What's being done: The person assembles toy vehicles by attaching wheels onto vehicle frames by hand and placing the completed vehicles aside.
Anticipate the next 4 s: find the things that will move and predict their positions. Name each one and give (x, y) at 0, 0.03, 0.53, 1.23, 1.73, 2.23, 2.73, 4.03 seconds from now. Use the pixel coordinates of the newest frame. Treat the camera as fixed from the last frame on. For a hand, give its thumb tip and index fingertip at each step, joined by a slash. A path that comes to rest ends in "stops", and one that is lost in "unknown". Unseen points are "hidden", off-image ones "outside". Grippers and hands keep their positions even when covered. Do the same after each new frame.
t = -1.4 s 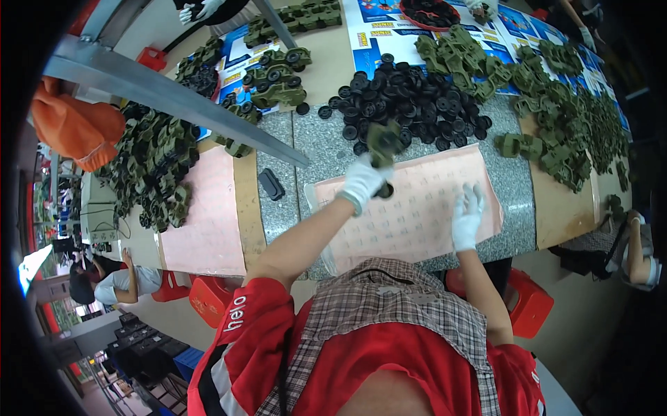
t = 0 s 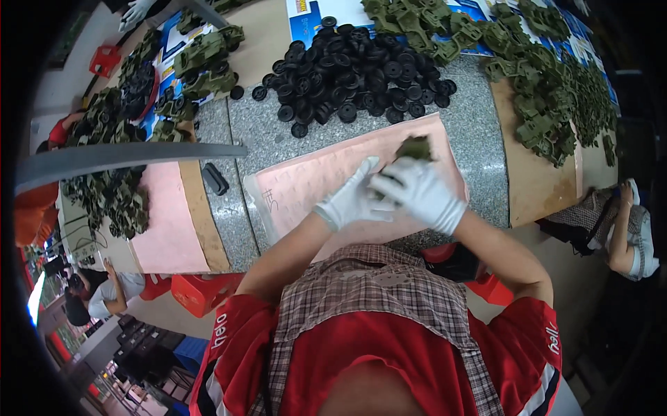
green toy vehicle frame: (404, 164) (385, 178) (338, 192) (322, 182) (335, 193) (339, 201) (337, 204) (334, 206)
black plastic wheel: hidden hidden hidden hidden (370, 187) (370, 187) (365, 200) hidden
left hand: (371, 180)/(381, 174) (375, 178)/(386, 174) (346, 208)/(334, 169) (326, 193)/(315, 171) (333, 199)/(326, 179) (336, 207)/(330, 190) (331, 206)/(330, 192) (333, 199)/(332, 193)
right hand: (398, 193)/(376, 179) (384, 207)/(360, 196) (364, 111)/(363, 97) (363, 104)/(365, 98) (393, 161)/(401, 161) (389, 170)/(384, 156) (383, 197)/(378, 179) (337, 176)/(331, 170)

